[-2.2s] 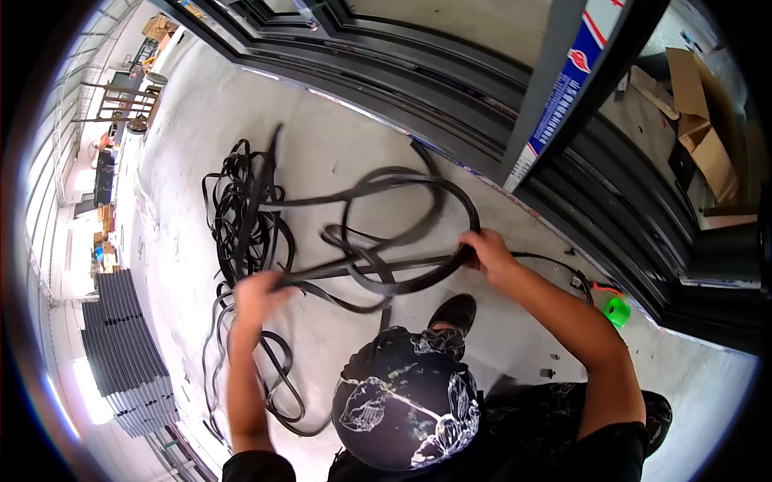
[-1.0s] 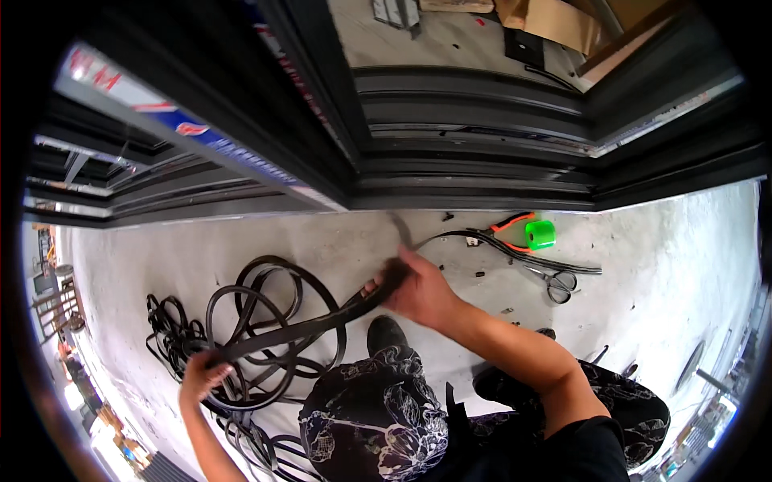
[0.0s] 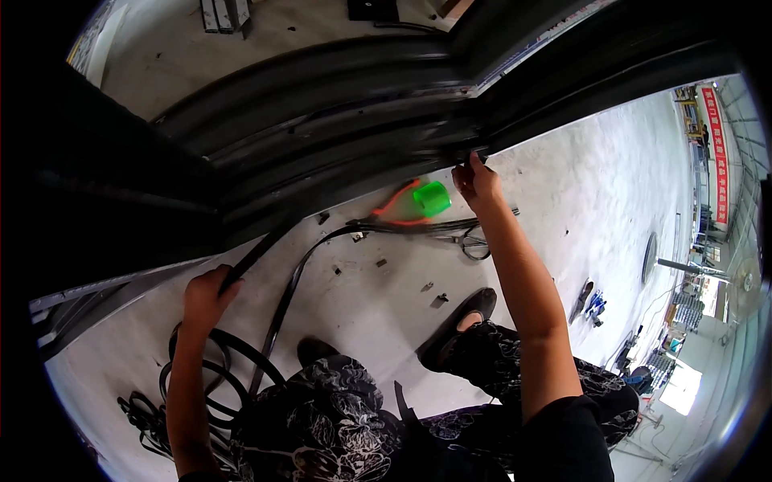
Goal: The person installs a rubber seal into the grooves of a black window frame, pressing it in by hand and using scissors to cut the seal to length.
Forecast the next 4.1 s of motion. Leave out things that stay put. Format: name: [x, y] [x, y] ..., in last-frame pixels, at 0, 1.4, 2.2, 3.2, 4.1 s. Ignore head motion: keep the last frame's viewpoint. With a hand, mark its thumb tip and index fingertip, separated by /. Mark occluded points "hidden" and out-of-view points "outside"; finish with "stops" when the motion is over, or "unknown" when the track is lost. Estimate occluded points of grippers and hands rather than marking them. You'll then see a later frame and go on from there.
long black rubber seal: [259, 251] [284, 245] [272, 243] [263, 243] [394, 243]
left hand: [236, 285]/[227, 280] [223, 289]/[213, 281] [228, 275]/[221, 284] [223, 290]/[211, 297] [371, 261]/[357, 279]
right hand: [468, 154]/[464, 161] [461, 160]/[463, 171] [474, 150]/[471, 161] [479, 161]/[480, 175] [473, 255]/[470, 244]

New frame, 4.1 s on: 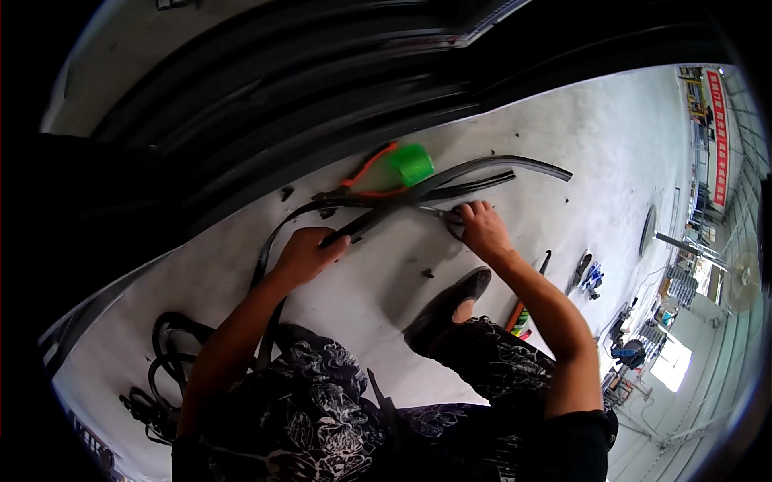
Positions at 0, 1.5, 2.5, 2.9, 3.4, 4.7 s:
long black rubber seal: [374, 217] [371, 236] [369, 244] [349, 263] [216, 348] [175, 311]
large black-handled scissors: [451, 218] [388, 291] [387, 295] [382, 297] [374, 284] [375, 286]
left hand: [347, 239]/[332, 259] [352, 254]/[348, 277] [351, 268]/[342, 285] [353, 275]/[343, 286] [227, 246]/[213, 228] [114, 392]/[100, 383]
right hand: [466, 226]/[463, 214] [375, 305]/[397, 300] [377, 303]/[402, 310] [368, 301]/[391, 315] [396, 297]/[398, 280] [399, 118]/[392, 117]

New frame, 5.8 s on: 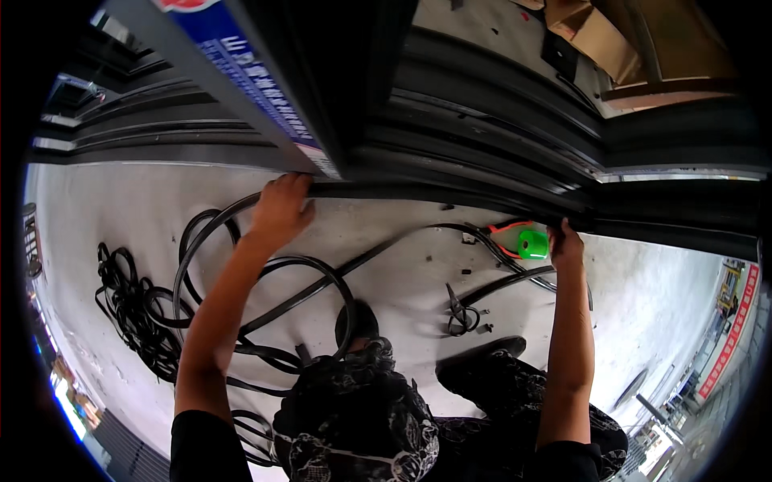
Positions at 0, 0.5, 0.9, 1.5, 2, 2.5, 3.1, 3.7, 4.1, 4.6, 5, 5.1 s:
long black rubber seal: [332, 190] [238, 206] [239, 208] [405, 281] [435, 276] [438, 283] [427, 280] [427, 282] [420, 290] [332, 253] [333, 354] [333, 354]
large black-handled scissors: [460, 313] [460, 313] [460, 313] [460, 313] [450, 328] [436, 321] [429, 308] [426, 306] [424, 306] [458, 284] [500, 292] [513, 298]
left hand: [314, 202]/[312, 180] [336, 192]/[326, 180] [336, 191]/[322, 183] [413, 283]/[399, 276] [412, 273]/[396, 274] [410, 271]/[395, 273] [410, 275]/[398, 272] [410, 284]/[400, 277] [401, 293]/[391, 282] [336, 299]/[335, 275] [426, 243]/[425, 254] [421, 239]/[420, 247]
right hand: [566, 217]/[557, 221] [569, 216]/[559, 221] [568, 217]/[558, 222] [485, 329]/[492, 307] [452, 346]/[452, 323] [423, 330]/[425, 316] [415, 306]/[417, 294] [411, 307]/[414, 303] [410, 313]/[416, 312] [462, 290]/[460, 263] [496, 307]/[483, 288] [509, 322]/[493, 302]

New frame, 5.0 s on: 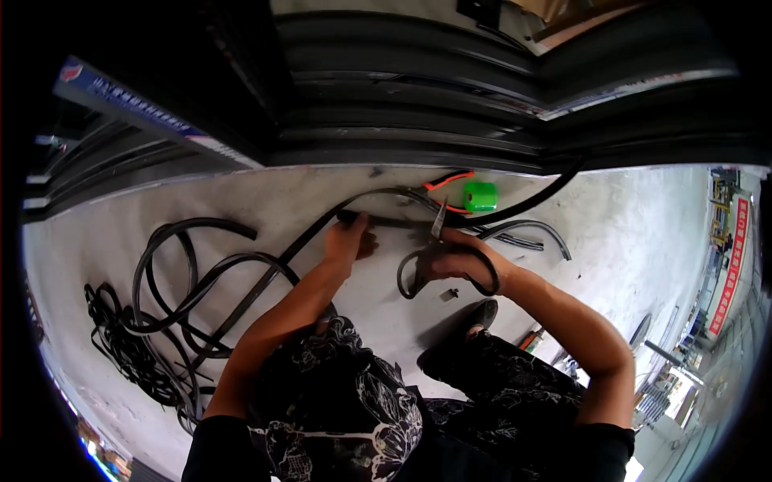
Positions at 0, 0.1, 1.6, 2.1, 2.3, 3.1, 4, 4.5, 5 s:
black rubber seal piece: [482, 219] [473, 222] [417, 247] [410, 255] [411, 253] [422, 274] [407, 296] [406, 286] [408, 272]
large black-handled scissors: [437, 247] [447, 249] [508, 258] [481, 254] [480, 253] [497, 260] [477, 277] [464, 275] [458, 263]
left hand: [363, 216]/[367, 227] [356, 212]/[360, 221] [430, 223]/[421, 257] [423, 223]/[413, 258] [419, 228]/[415, 263] [431, 270]/[422, 284] [428, 318]/[415, 299] [423, 305]/[419, 294] [421, 295]/[415, 285]
right hand: [435, 264]/[421, 247] [448, 276]/[429, 259] [495, 292]/[475, 272] [480, 269]/[492, 237] [486, 266]/[490, 237] [509, 263]/[501, 235] [486, 280]/[471, 250] [465, 289]/[467, 250] [452, 281]/[465, 244]

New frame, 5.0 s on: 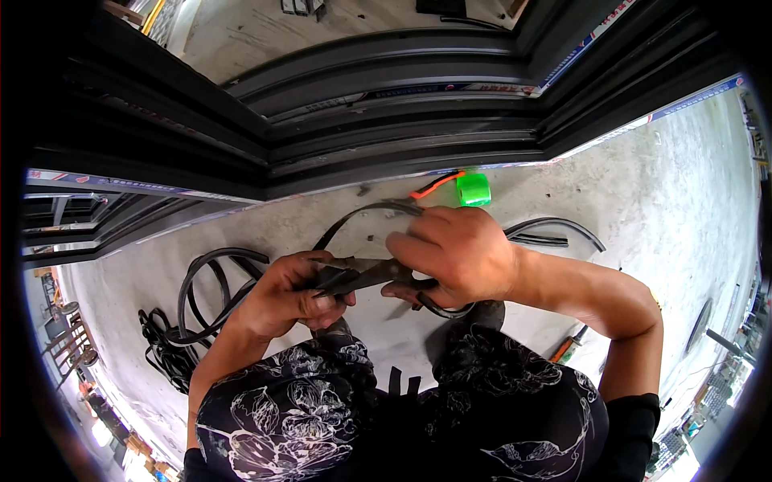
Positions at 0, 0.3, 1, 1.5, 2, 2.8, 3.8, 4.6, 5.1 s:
black rubber seal piece: [328, 283] [324, 283] [325, 262] [221, 169] [340, 255] [368, 262] [372, 274] [353, 291] [339, 288]
large black-handled scissors: [398, 272] [393, 278] [467, 220] [407, 241] [400, 247] [488, 170] [450, 267] [430, 288] [414, 279]
left hand: [331, 304]/[346, 296] [327, 306]/[342, 297] [347, 291]/[340, 271] unknown
right hand: [400, 292]/[402, 253] [392, 296]/[405, 261] [454, 236]/[447, 212] [381, 249]/[392, 203] [400, 275]/[388, 255] [460, 174]/[450, 163] [462, 307]/[447, 233] [438, 306]/[439, 261] [414, 295]/[429, 262]

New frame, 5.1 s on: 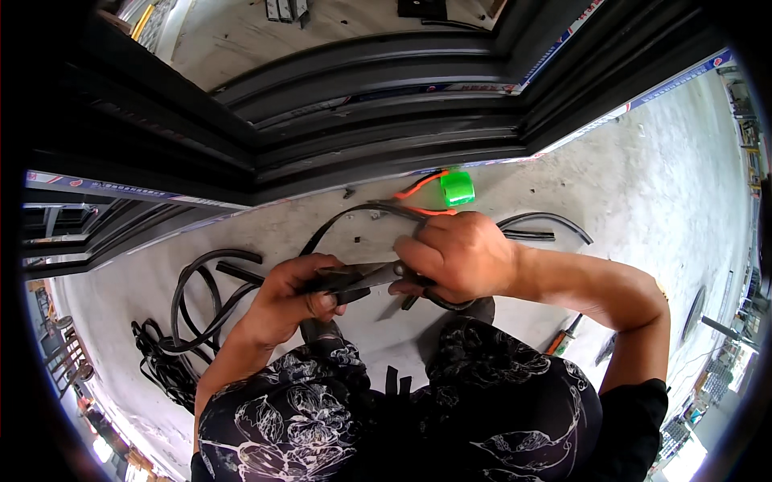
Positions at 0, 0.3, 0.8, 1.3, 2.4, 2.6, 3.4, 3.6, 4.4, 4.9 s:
black rubber seal piece: [328, 286] [334, 285] [332, 275] [336, 278] [335, 272] [347, 244] [458, 154] [456, 153] [459, 157] [463, 157]
large black-handled scissors: [401, 272] [398, 269] [451, 232] [413, 266] [465, 210] [506, 227] [571, 190] [571, 190] [571, 190] hidden
left hand: [332, 301]/[343, 262] [330, 297]/[341, 259] [340, 290]/[343, 262] [346, 294]/[349, 267] [348, 284]/[354, 268] [368, 255]/[373, 229] [437, 167]/[452, 143] [438, 163]/[453, 144] stops
right hand: [402, 291]/[416, 257] [397, 283]/[409, 251] [422, 257]/[428, 238] [427, 276]/[403, 228] [447, 231]/[457, 211] [516, 242]/[517, 228] [491, 146]/[490, 149] [500, 180]/[507, 176] [493, 148]/[498, 162] [485, 148]/[485, 160]

